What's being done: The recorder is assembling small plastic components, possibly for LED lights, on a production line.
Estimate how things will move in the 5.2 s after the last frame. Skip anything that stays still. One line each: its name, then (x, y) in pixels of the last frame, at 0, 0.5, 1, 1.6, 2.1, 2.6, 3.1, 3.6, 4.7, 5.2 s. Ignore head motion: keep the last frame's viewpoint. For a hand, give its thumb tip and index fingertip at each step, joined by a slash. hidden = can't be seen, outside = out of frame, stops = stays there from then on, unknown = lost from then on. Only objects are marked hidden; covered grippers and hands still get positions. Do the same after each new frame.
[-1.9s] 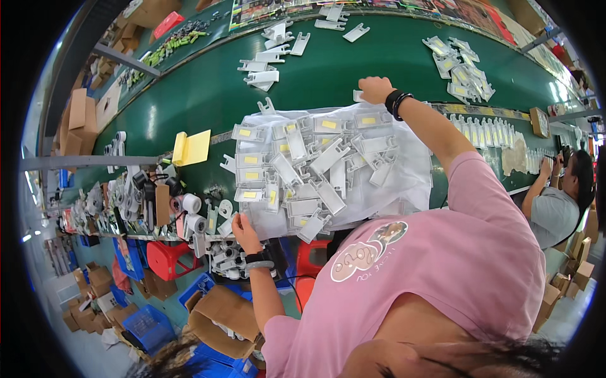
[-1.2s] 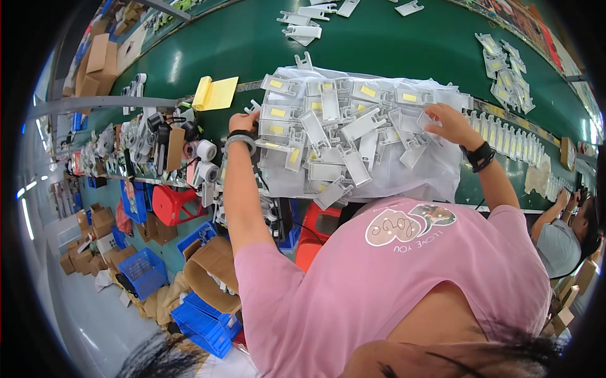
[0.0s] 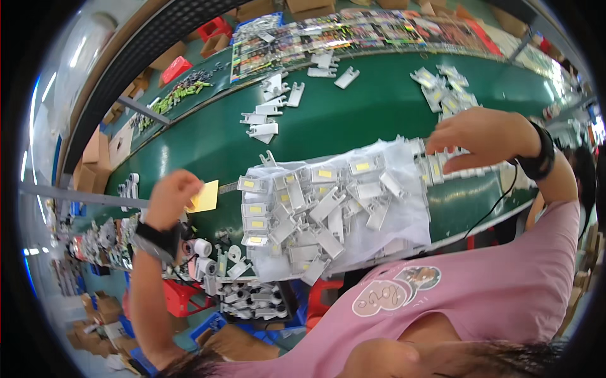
bunch of white plastic housings: (267, 111) (266, 112) (271, 113) (275, 121) (288, 126) (323, 206) (329, 209) stops
bunch of white plastic housings: (323, 64) (323, 64) (323, 64) (323, 64) (323, 64) (323, 64) (323, 64) (323, 64) (290, 114) (283, 118)
left hand: (203, 185)/(199, 187) (264, 140)/(257, 115) (261, 139)/(257, 117) (265, 141)/(264, 123) (272, 141)/(274, 126) (338, 228)/(345, 216) (280, 162)/(270, 150) (262, 131)/(247, 134) (293, 119)/(284, 120) (287, 111)/(280, 113)
right hand: (444, 169)/(435, 151) (289, 87)/(294, 75) (268, 106)/(267, 89) (258, 112)/(268, 115) (267, 117)/(271, 127) (332, 204)/(337, 211) (366, 171)/(350, 151) (348, 83)/(345, 77) (296, 117)/(289, 108) (285, 105)/(281, 108)

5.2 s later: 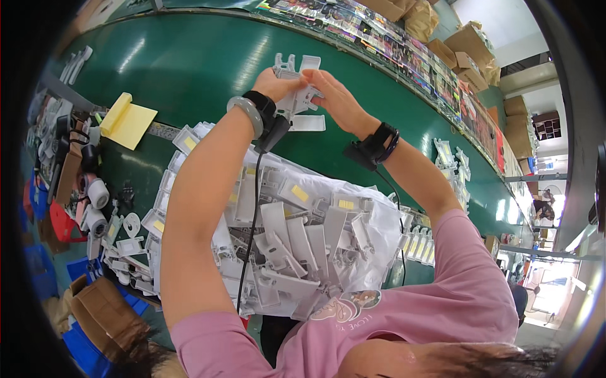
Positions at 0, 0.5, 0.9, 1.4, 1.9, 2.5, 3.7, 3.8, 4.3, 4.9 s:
bunch of white plastic housings: (296, 83) (255, 88) (265, 119) (231, 90) (178, 113) (263, 228) hidden hidden hidden hidden
pair of white plastic housings: (308, 122) (303, 111) (308, 123) (308, 139) (324, 149) (308, 237) hidden hidden hidden hidden
left hand: (308, 80)/(295, 75) (269, 85)/(257, 77) (266, 132)/(252, 122) (239, 79)/(235, 76) (191, 87)/(195, 72) (258, 230)/(244, 183) (196, 334)/(191, 327) (207, 335)/(203, 329) (234, 316)/(231, 312) (208, 268)/(198, 265)
right hand: (320, 72)/(306, 71) (305, 121)/(306, 99) (306, 129)/(310, 106) (301, 143)/(308, 125) (314, 150)/(321, 132) (306, 252)/(312, 219) (349, 356)/(339, 349) (335, 357)/(328, 351) (247, 309)/(248, 307) (208, 250)/(207, 250)

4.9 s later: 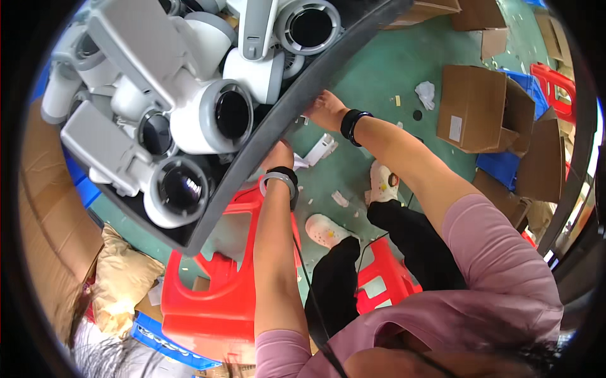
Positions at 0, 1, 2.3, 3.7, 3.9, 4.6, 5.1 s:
handful of white plastic housings: (314, 151) (298, 146) hidden hidden hidden hidden hidden
left hand: (286, 146)/(266, 131) (298, 163)/(288, 159) unknown
right hand: (311, 114)/(306, 111) (348, 163)/(347, 157) unknown

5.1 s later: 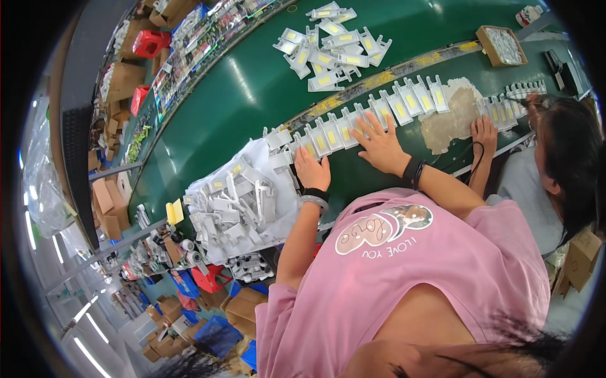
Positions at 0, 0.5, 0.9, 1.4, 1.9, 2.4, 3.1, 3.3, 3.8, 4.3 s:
row of LED panels: (369, 121) (383, 114) (405, 108) (399, 112) stops
bunch of LED panels: (341, 59) (341, 59) (341, 59) (341, 59) (339, 62) (337, 76) (304, 168) (305, 169) (312, 175) (312, 175)
left hand: (323, 159)/(302, 146) (329, 157)/(312, 141) (348, 149)/(334, 131) (330, 126)/(315, 114) (325, 63)/(306, 75) (306, 62)/(315, 67) (289, 164)/(287, 160) (286, 166)/(286, 160) (249, 122)/(250, 115) (253, 76)/(251, 76)
right hand: (362, 153)/(353, 131) (369, 151)/(365, 129) (394, 140)/(392, 122) (396, 104)/(396, 88) (352, 47)/(368, 37) (313, 61)/(331, 54) (300, 165)/(309, 165) (304, 169)/(311, 167) (321, 168)/(328, 159) (321, 15)/outside

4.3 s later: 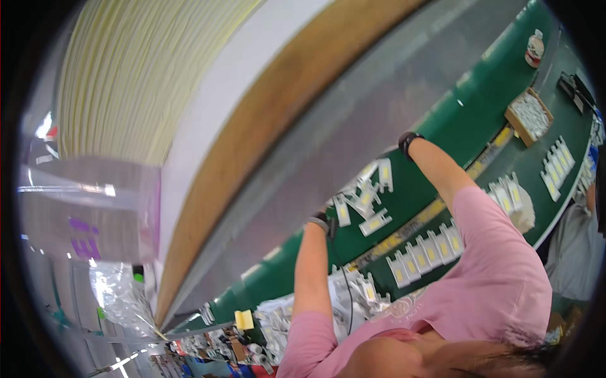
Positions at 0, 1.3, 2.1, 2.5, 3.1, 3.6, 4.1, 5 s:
bunch of LED panels: hidden (351, 270) (369, 284) (369, 284) hidden hidden hidden hidden
bunch of LED panels: (367, 208) (367, 208) (367, 208) (379, 218) (362, 278) (389, 304) stops
white LED panel: hidden (402, 197) (402, 197) (402, 197) (402, 197) (402, 197) (355, 212) (361, 233)
white LED panel: hidden (312, 196) (312, 196) (312, 196) (312, 196) (312, 196) (312, 196) (335, 238)
left hand: (315, 207)/(313, 205) (342, 277)/(341, 267) (331, 261)/(328, 253) (375, 228)/(358, 229) (358, 261)/(359, 254) (385, 301)/(378, 284) (315, 208)/(309, 204) (335, 250)/(336, 244)
right hand: (368, 144)/(366, 125) (351, 291)/(346, 280) (403, 239)/(405, 230) (388, 206)/(389, 191) (369, 263)/(364, 249) (423, 308)/(414, 297) (366, 224)/(364, 213) (373, 253)/(373, 244)

